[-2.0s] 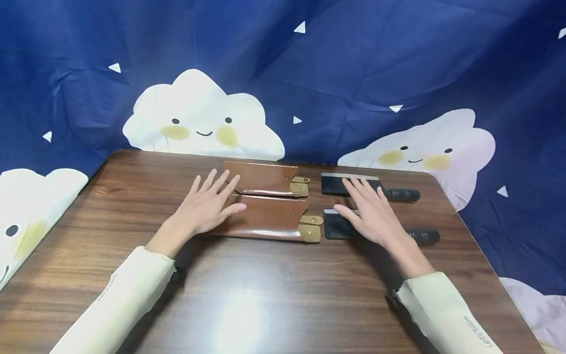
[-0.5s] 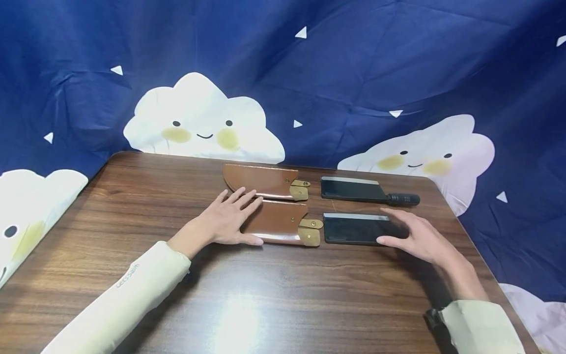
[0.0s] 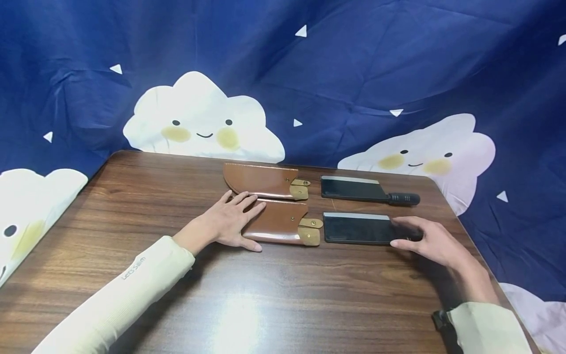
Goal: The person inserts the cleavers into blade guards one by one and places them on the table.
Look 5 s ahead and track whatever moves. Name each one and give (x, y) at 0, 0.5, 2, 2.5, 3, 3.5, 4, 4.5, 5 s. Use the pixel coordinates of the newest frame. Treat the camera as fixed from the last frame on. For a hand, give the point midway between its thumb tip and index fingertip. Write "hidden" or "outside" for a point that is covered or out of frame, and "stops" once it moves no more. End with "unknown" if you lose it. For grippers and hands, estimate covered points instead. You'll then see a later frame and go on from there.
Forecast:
brown leather rectangular blade guard: (265, 221) (265, 221) (265, 223) (264, 214) (263, 205) (262, 203) (262, 203) (265, 203) (267, 204)
black rectangular cleaver: (371, 229) (371, 229) (370, 227) (373, 218) (371, 211) (367, 211) (361, 212) (359, 213) (348, 211)
right hand: (398, 231) (403, 237) (406, 235) (406, 228) (405, 223) (398, 222) (392, 221) (389, 219) (380, 218)

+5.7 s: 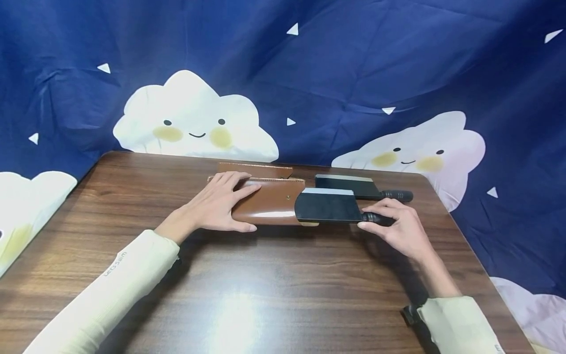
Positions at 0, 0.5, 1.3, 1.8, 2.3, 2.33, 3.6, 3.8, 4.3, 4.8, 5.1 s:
brown leather rectangular blade guard: (261, 202) (263, 203) (269, 205) (271, 202) (272, 204) (272, 204) (276, 203) stops
black rectangular cleaver: (333, 206) (326, 207) (325, 208) (323, 207) (322, 209) (322, 209) (322, 213) (322, 213) (322, 215) (323, 216) (325, 219)
left hand: (265, 207) (266, 208) (272, 208) (274, 207) (276, 209) (276, 209) (280, 207) (280, 207) (280, 208) (283, 208) (284, 209)
right hand: (367, 218) (359, 216) (349, 215) (342, 213) (336, 215) (336, 215) (326, 215) (324, 215) stops

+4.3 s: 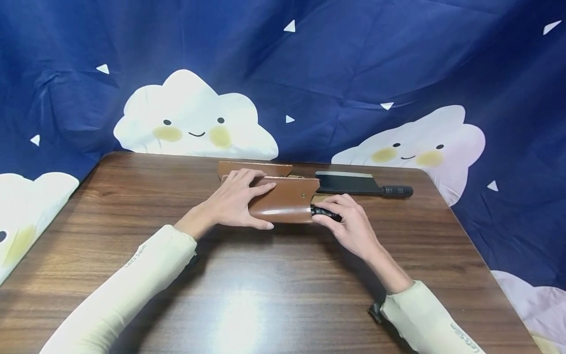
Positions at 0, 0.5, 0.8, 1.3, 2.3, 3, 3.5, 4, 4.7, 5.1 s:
brown leather rectangular blade guard: (277, 201) (278, 201) (279, 203) (278, 208) (272, 218) stops
black rectangular cleaver: (322, 211) (323, 213) (324, 216) (323, 218) (316, 225) (316, 226) (315, 227) (320, 229) stops
left hand: (280, 205) (282, 205) (284, 206) (283, 211) (279, 221) (279, 223) (279, 222) (272, 207) (270, 192) (270, 183)
right hand: (320, 211) (319, 212) (320, 213) (319, 217) (311, 226) (311, 227) (311, 227) (326, 216) (343, 199) (355, 188)

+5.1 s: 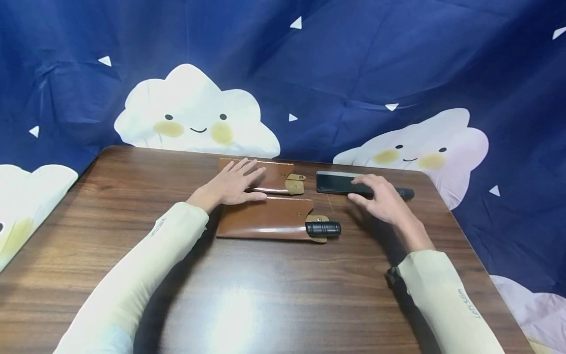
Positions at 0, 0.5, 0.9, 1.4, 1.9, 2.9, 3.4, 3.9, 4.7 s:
right hand: (357, 189) (375, 190) (385, 185) (387, 191) (388, 191) (388, 198) (394, 195) (394, 194) (382, 197)

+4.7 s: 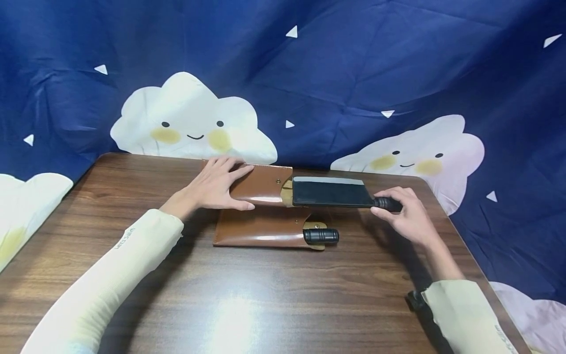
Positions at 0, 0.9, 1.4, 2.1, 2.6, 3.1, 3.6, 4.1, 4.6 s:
brown leather curved blade guard: (253, 185) (256, 186) (259, 186) (262, 188) (264, 189) stops
black cleaver with slanted heel: (345, 194) (334, 192) (328, 190) (322, 192) (319, 194) (315, 195) stops
left hand: (260, 186) (262, 188) (266, 188) (269, 189) (272, 191) stops
right hand: (380, 203) (368, 200) (361, 199) (351, 202) (343, 203) (334, 202) (330, 202) (327, 201) (325, 199)

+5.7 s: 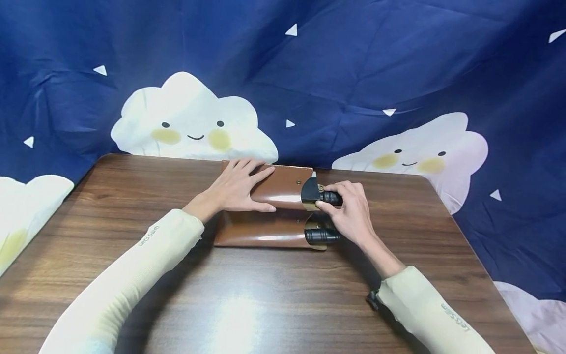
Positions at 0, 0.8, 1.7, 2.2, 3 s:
right hand: (327, 196) (322, 191) (317, 191) (316, 192) (318, 188)

